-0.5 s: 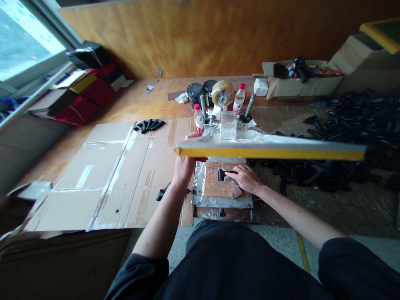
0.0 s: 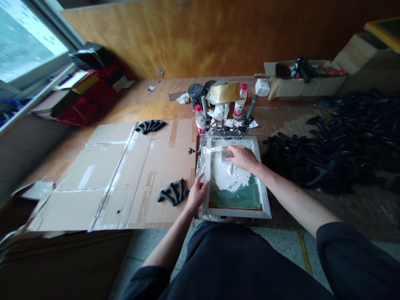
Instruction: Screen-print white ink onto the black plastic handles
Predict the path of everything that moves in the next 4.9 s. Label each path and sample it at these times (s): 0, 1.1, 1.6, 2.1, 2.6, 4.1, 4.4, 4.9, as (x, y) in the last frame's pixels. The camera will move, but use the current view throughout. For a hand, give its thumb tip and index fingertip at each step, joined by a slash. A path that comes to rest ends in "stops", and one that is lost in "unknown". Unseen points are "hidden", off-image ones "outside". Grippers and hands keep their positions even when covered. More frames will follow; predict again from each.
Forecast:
aluminium screen-printing frame: (235, 176) (244, 172) (259, 135) (259, 135) (259, 135) (236, 177) (239, 177) (260, 127)
ink-covered squeegee: (227, 156) (227, 120) (227, 120) (227, 120) (227, 120) (228, 183) (228, 121) (228, 121)
black plastic handle: hidden hidden (224, 175) (192, 190) (164, 204) stops
left hand: (208, 182)/(204, 174) (190, 162)/(204, 164) (222, 176)/(228, 182) unknown
right hand: (227, 159)/(226, 153) (258, 128)/(256, 124) (229, 179)/(230, 180) (264, 169)/(260, 169) (235, 177)/(228, 176) (231, 185)/(226, 184) (232, 143)/(231, 130) (234, 177)/(237, 176)

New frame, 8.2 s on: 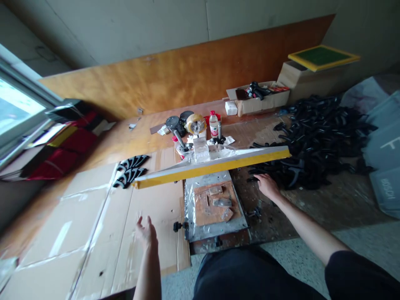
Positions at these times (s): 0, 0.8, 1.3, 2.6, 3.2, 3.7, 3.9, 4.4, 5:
aluminium screen-printing frame: (211, 164) (211, 164) (218, 201) (218, 199) (218, 157) (218, 157) (218, 157) (220, 198) (220, 196)
ink-covered squeegee: (201, 150) (201, 150) (201, 150) (201, 150) (201, 150) (201, 150) (201, 150) (201, 150) (212, 208)
black plastic handle: (255, 178) (214, 202) hidden hidden (195, 217) (161, 219) (147, 229) stops
black plastic handle: hidden hidden hidden hidden hidden (257, 182) (217, 197) hidden hidden
right hand: (258, 182)/(253, 178) (222, 198)/(215, 197) (239, 166)/(235, 161) (220, 155)/(218, 149) (214, 203)/(213, 205) (259, 184)/(250, 179) (222, 196)/(215, 194) (238, 168)/(235, 165) (221, 204)/(218, 208)

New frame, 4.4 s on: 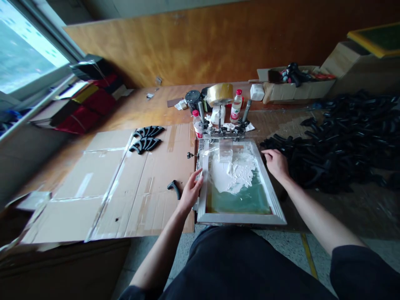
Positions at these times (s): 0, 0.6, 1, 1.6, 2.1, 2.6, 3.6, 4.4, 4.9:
aluminium screen-printing frame: (236, 179) (233, 178) (233, 178) (258, 131) (253, 135) (253, 135) (234, 178) (235, 178) (257, 135)
ink-covered squeegee: (226, 152) (228, 186) (227, 185) (224, 122) (224, 122) (224, 122) (224, 161) (223, 161) (221, 123)
black plastic handle: hidden hidden hidden (229, 178) (190, 183) (178, 189) (175, 187) stops
black plastic handle: hidden hidden hidden hidden hidden (251, 172) hidden hidden (227, 178)
left hand: (203, 177)/(203, 171) (206, 183)/(204, 177) (207, 183)/(204, 176) (185, 144)/(198, 140) (193, 183)/(199, 189) (179, 177)/(178, 184) (207, 185)/(204, 177) (206, 183)/(202, 176) (184, 142)/(198, 140)
right hand: (259, 154)/(256, 151) (235, 185)/(231, 188) (230, 184)/(223, 184) (245, 165)/(247, 165) (256, 183)/(248, 183) (255, 174)/(249, 168) (225, 167)/(224, 164) (225, 168)/(219, 161) (243, 166)/(246, 166)

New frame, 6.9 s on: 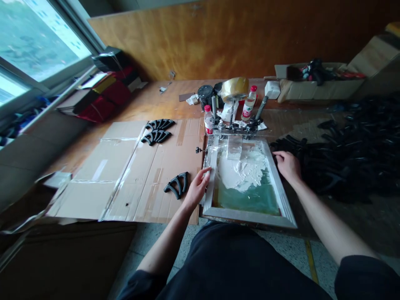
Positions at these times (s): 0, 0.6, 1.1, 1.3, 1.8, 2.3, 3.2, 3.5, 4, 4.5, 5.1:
aluminium screen-printing frame: (246, 180) (242, 177) (243, 178) (253, 170) (268, 136) (268, 136) (247, 177) (241, 176) (242, 176) (247, 177) (272, 131)
ink-covered squeegee: (234, 148) (239, 184) (234, 156) (236, 120) (236, 120) (236, 120) (236, 120) (234, 156) (233, 176) (239, 121) (239, 121)
black plastic handle: hidden hidden hidden hidden (232, 176) (166, 196) stops
black plastic handle: hidden hidden hidden hidden hidden (284, 174) hidden hidden hidden hidden (226, 178)
left hand: (209, 173)/(211, 170) (214, 181)/(210, 172) (213, 178)/(210, 169) (201, 157)/(212, 158) (230, 176)/(236, 182) (171, 190)/(176, 198) (209, 172)/(211, 168) (215, 180)/(211, 173) (215, 180)/(211, 175) (207, 168)/(211, 166) (227, 176)/(234, 183)

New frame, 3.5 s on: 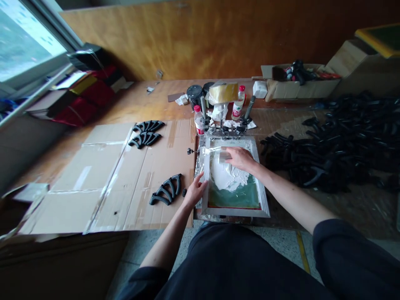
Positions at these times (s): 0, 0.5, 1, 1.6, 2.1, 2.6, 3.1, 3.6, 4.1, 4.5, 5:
aluminium screen-printing frame: (233, 175) (234, 175) (238, 175) (258, 130) (258, 130) (258, 130) (258, 130) (258, 130) (258, 130) (258, 130) (262, 131)
ink-covered squeegee: (226, 155) (225, 175) (228, 121) stops
black plastic handle: (171, 185) (171, 185) (171, 185) (171, 185) (171, 185) (171, 185) (166, 185) (164, 183) (146, 153) stops
black plastic handle: (178, 182) (178, 182) (178, 182) (178, 182) (178, 182) (178, 182) (170, 183) (170, 181) (151, 153) stops
black plastic handle: (165, 191) (165, 191) (165, 191) (165, 191) (165, 191) (165, 191) (158, 191) (156, 185) (140, 153) stops
black plastic handle: (159, 198) (159, 198) (159, 198) (159, 198) (159, 198) (159, 198) (149, 198) (147, 190) (133, 154) stops
black plastic handle: hidden hidden hidden (218, 178) (154, 210) (151, 205) (149, 205) (144, 197) (127, 158) stops
left hand: (207, 181)/(203, 174) (207, 181)/(204, 175) (198, 169)/(203, 166) (219, 176)/(226, 182) (158, 202)/(168, 207) (168, 199)/(163, 198) (180, 191)/(171, 188) (174, 194)/(169, 187) (147, 165)/(145, 158) (149, 170)/(140, 164) (182, 140)/(185, 134)
right hand: (226, 161)/(226, 155) (233, 178)/(226, 179) (240, 139)/(239, 129) (226, 180)/(228, 182) (271, 168)/(265, 166) (236, 175)/(229, 173) (221, 179)/(217, 179) (172, 193)/(177, 193) (177, 207)/(172, 193) (173, 193)/(173, 184) (227, 190)/(221, 183)

